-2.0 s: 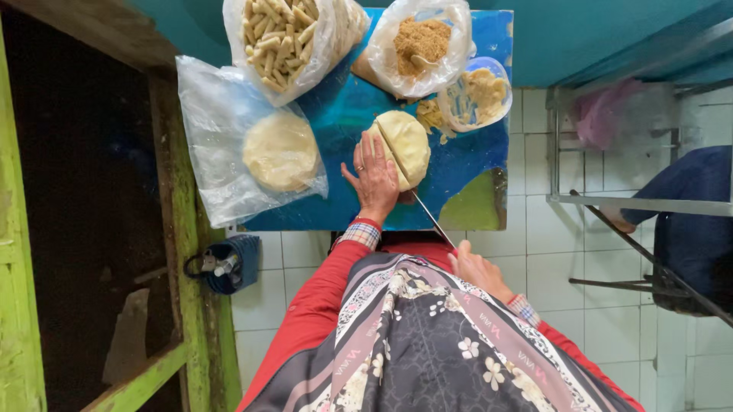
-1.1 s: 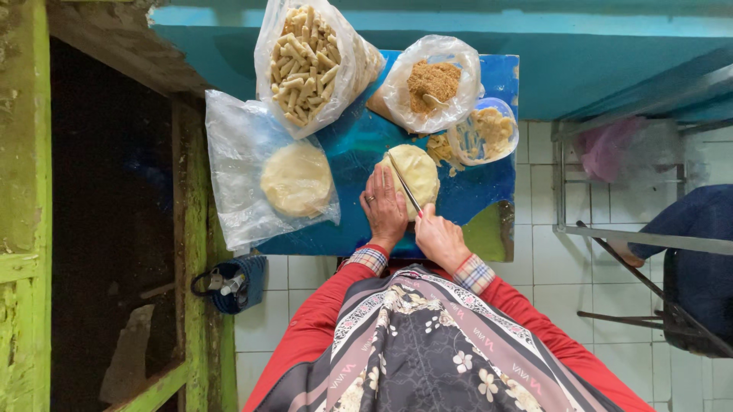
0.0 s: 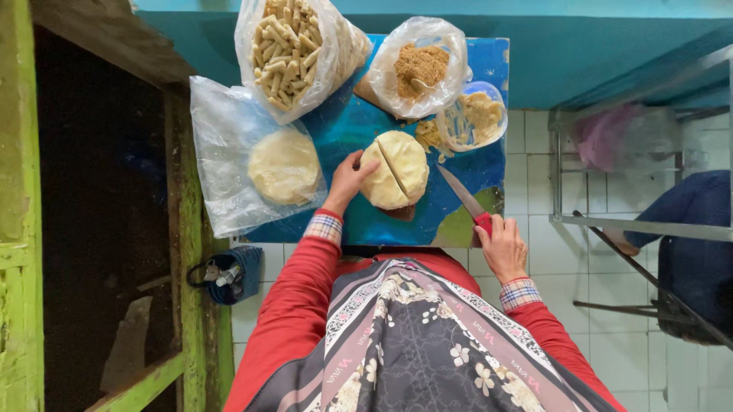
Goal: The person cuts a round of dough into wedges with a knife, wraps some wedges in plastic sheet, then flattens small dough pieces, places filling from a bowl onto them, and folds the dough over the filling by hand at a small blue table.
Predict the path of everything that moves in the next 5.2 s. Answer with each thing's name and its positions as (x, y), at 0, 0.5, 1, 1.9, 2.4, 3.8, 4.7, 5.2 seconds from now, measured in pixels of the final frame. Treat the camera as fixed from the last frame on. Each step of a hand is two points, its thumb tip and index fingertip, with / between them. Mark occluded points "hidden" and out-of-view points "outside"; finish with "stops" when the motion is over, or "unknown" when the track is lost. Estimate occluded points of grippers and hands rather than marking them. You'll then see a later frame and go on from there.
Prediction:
red-handled knife: (471, 206) (477, 196) (477, 196) (477, 196) (477, 196) hidden hidden (476, 220)
pale dough wedge: (415, 177) (415, 177) (416, 189) (419, 196) (420, 190) (388, 178) (387, 182) (388, 188)
pale dough wedge: (399, 148) (399, 148) (402, 157) (419, 167) (412, 160) (409, 166) (412, 171) (412, 174)
pale dough wedge: (374, 166) (371, 165) (350, 147) (339, 135) stops
pale dough wedge: (387, 193) (388, 196) (367, 175) (345, 163) stops
left hand: (377, 161)/(360, 147) (374, 170)/(367, 161) (357, 155)/(343, 139) (407, 161)/(406, 150) (402, 166)/(402, 145) (399, 198)/(372, 159) (391, 193)/(380, 161) (379, 193)/(383, 184)
right hand: (476, 228)/(492, 219) (430, 185)/(443, 172) (414, 170)/(428, 165) (430, 193)/(424, 192) (425, 185)/(425, 182) (423, 168)/(428, 145) (430, 189)/(433, 156) (480, 240)/(483, 225)

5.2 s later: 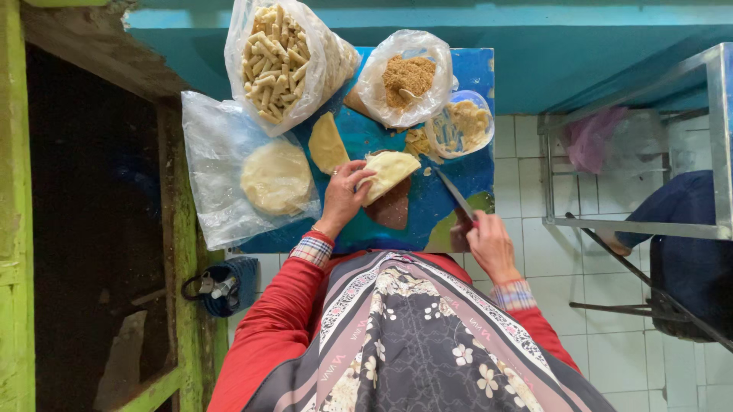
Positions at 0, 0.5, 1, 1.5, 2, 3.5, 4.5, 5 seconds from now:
red-handled knife: (460, 204) (399, 184) (396, 186) (399, 192) (401, 197) (394, 198) (448, 203) (446, 207)
pale dough wedge: (379, 180) (379, 179) (377, 180) (378, 193) stops
left hand: (370, 185)/(374, 176) (372, 192)/(371, 179) (371, 190)/(370, 176) (380, 192)/(403, 165) (383, 198)/(406, 169) (376, 197)/(401, 173) (376, 195)/(406, 170) (381, 198)/(399, 160)
right hand: (475, 228)/(477, 213) (405, 202)/(415, 199) (403, 205)/(415, 203) (403, 207)/(414, 206) (406, 217)/(417, 214) (397, 212)/(408, 210) (450, 216)/(456, 201) (403, 190)/(403, 186)

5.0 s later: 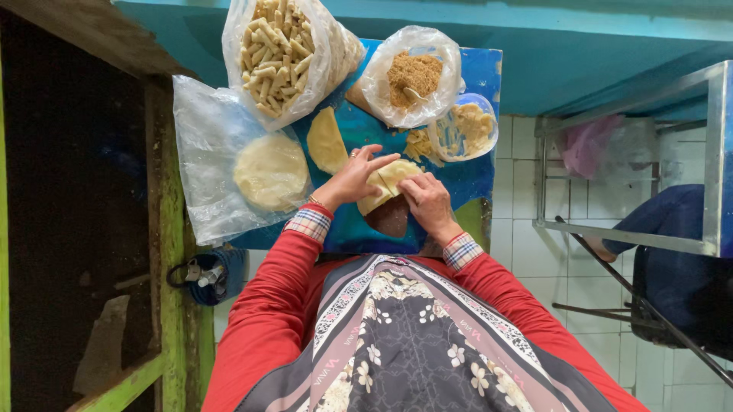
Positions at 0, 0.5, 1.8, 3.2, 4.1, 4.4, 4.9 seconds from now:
pale dough wedge: (372, 196) (367, 190) (372, 195) (314, 214) (297, 235) (300, 238) (305, 228)
pale dough wedge: (402, 173) (398, 171) (404, 187) (383, 196) (348, 231) stops
left hand: (378, 196)/(398, 158) (379, 196)/(374, 161) (380, 211)/(369, 185) (343, 206)/(334, 194) (323, 229)/(307, 222) (321, 234)/(302, 230) (337, 136)/(322, 107)
right hand: (401, 190)/(402, 186) (387, 196)/(398, 183) (403, 198)/(399, 171) (397, 191)/(389, 180) (353, 231)/(362, 217) (355, 236)/(368, 223) (381, 229)/(381, 211)

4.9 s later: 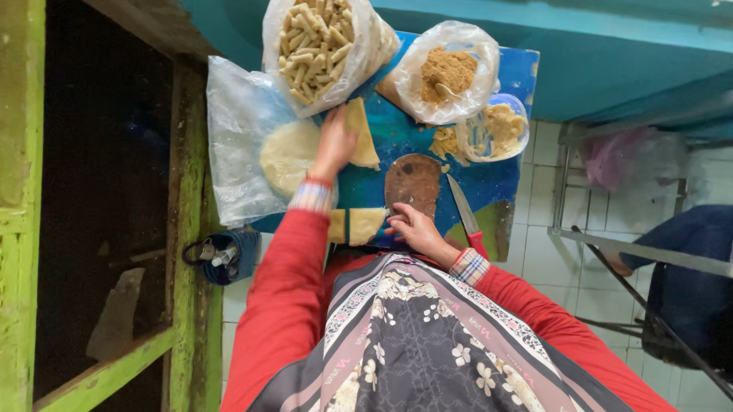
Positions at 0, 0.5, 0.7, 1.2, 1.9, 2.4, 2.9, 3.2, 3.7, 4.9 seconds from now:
red-handled knife: (468, 221) (468, 221) (468, 221) (474, 223) (481, 225) (433, 193) (428, 194) (428, 191) (428, 194) (445, 222)
pale dough wedge: (356, 118) (355, 119) (360, 127) (394, 184) (400, 186) (405, 187) (400, 187) (406, 193) (407, 197) (401, 187)
pale dough wedge: (364, 151) (361, 153) (365, 159) (425, 180) (428, 172) (430, 170) (428, 170) (431, 170) (431, 172) (426, 168)
left hand: (358, 127)/(345, 97) (363, 135)/(347, 104) (367, 145)/(353, 115) (397, 177)/(386, 169) (388, 178)/(372, 169) (395, 178)/(388, 161) (388, 172)/(395, 158) (401, 193)/(428, 171) (402, 199)/(429, 174) (393, 193)/(423, 166)
right hand: (394, 223)/(394, 206) (415, 217)/(414, 208) (410, 209)/(418, 186) (426, 178)/(430, 161) (479, 244)/(480, 233) (432, 216)/(436, 207) (423, 215)/(436, 214) (429, 208)/(436, 208) (427, 219)/(438, 218) (442, 244)/(449, 243)

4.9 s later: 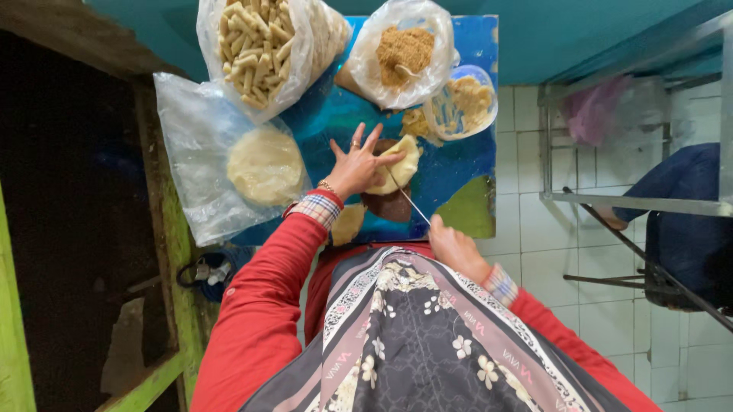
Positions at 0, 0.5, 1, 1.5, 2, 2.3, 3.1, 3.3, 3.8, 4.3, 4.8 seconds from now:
red-handled knife: (421, 214) (473, 201) (446, 179) (446, 179) (446, 179) (446, 179) (453, 188) (469, 194) (393, 188) (409, 218) (458, 186)
pale dough wedge: (384, 181) (381, 179) (382, 181) (376, 176) (377, 182) (378, 184) (367, 178) (367, 177) (368, 176) (369, 176) (356, 179)
left hand: (377, 188)/(402, 156) (377, 182)/(404, 155) (378, 184)/(406, 151) (376, 181)/(363, 157) (377, 191)/(361, 174) (377, 197)/(375, 173) (366, 182)/(362, 162) (364, 181)/(363, 164) (363, 179)/(363, 164) (367, 177)/(363, 164) (357, 183)/(348, 165)
right hand: (434, 231)/(440, 229) (468, 220)/(482, 199) (426, 181)/(433, 168) (385, 178)/(385, 173) (396, 156)/(401, 134) (405, 170)/(408, 151) (456, 218)/(468, 200) (472, 225)/(475, 213) (400, 213)/(411, 211) (426, 247)/(430, 243) (457, 210)/(473, 187)

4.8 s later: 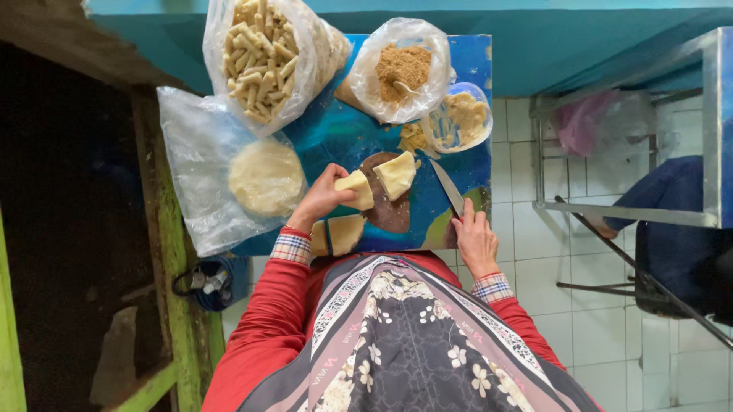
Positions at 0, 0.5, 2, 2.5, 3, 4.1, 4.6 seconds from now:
pale dough wedge: (355, 190) (376, 211) (431, 187) stops
left hand: (356, 194)/(347, 177) (382, 215)/(373, 200) (290, 276)/(295, 273) unknown
right hand: (453, 221)/(469, 198) (386, 215)/(376, 190) (451, 242)/(455, 230) (443, 239)/(443, 235) (437, 229)/(437, 227) (430, 233)/(431, 225) (402, 234)/(400, 224)

